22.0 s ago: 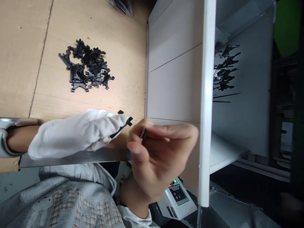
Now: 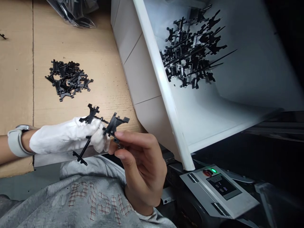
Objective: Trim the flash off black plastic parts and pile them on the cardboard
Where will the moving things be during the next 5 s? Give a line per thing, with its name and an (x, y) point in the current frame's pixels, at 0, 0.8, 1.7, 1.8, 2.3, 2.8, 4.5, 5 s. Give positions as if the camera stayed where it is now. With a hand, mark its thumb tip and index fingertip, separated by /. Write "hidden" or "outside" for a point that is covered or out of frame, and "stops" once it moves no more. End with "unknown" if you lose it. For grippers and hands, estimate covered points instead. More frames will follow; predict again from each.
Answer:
small metal trimming blade: (119, 145) (119, 152) (119, 152) (118, 152) (120, 154) (119, 148) (121, 156) (119, 155)
left hand: (109, 125)/(97, 147) (104, 130)/(94, 158) (116, 126)/(93, 147) (115, 125)/(93, 150) (110, 131)/(82, 147) (109, 134)/(83, 150) (113, 125)/(84, 145) (110, 122)/(87, 149)
right hand: (111, 148)/(117, 134) (108, 156)/(117, 139) (106, 154)/(117, 137) (107, 154)/(118, 138) (105, 156)/(119, 138) (107, 150)/(113, 138) (110, 156)/(124, 135) (108, 158)/(117, 136)

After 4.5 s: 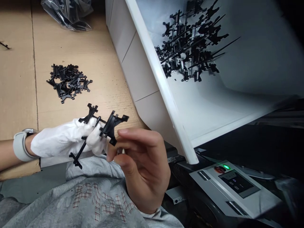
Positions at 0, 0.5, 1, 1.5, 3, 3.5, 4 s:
small metal trimming blade: (121, 151) (119, 151) (119, 148) (138, 147) (114, 130) (108, 133) (100, 143)
black plastic sprue with attached parts: (97, 123) (97, 123) (97, 123) (99, 122) (87, 116) (84, 117) hidden
left hand: (111, 121)/(86, 144) (108, 119)/(89, 147) (110, 131)/(93, 150) (104, 119)/(86, 149) (63, 122)/(55, 143) unknown
right hand: (111, 152)/(122, 131) (109, 154)/(116, 132) (105, 154)/(115, 134) (148, 133)/(142, 123) (105, 137)/(94, 120) (100, 138)/(91, 121) (95, 146)/(87, 125)

